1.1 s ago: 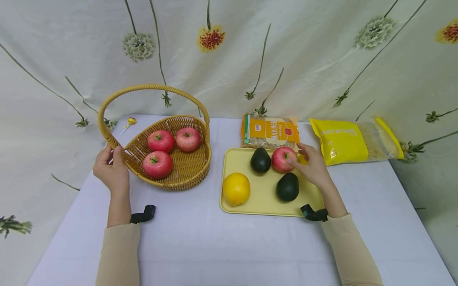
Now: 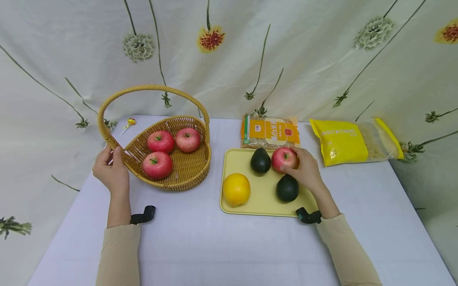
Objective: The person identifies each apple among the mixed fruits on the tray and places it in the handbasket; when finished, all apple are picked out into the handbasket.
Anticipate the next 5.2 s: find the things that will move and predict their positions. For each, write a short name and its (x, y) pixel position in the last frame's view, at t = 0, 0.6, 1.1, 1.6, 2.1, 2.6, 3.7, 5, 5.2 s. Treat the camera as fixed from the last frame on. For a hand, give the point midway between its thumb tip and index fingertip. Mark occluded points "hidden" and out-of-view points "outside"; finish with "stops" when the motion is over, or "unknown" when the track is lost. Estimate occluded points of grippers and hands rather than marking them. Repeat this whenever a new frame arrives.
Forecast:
red apple: (284, 160) (284, 159) (285, 159) (287, 158) (294, 152) (288, 155) (186, 146) (182, 156) (182, 157)
right hand: (277, 156) (275, 157) (276, 158) (278, 155) (285, 151) (280, 155) (176, 144) (174, 153) (174, 155)

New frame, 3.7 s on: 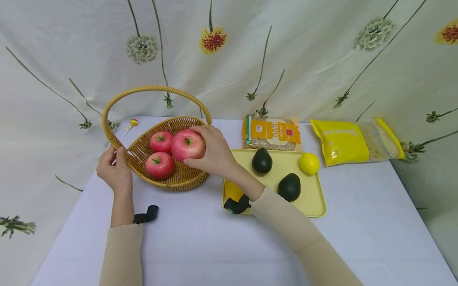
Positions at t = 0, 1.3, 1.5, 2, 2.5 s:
red apple: (188, 146) (184, 157) stops
right hand: (179, 144) (176, 153) (177, 155) (178, 160) (178, 160)

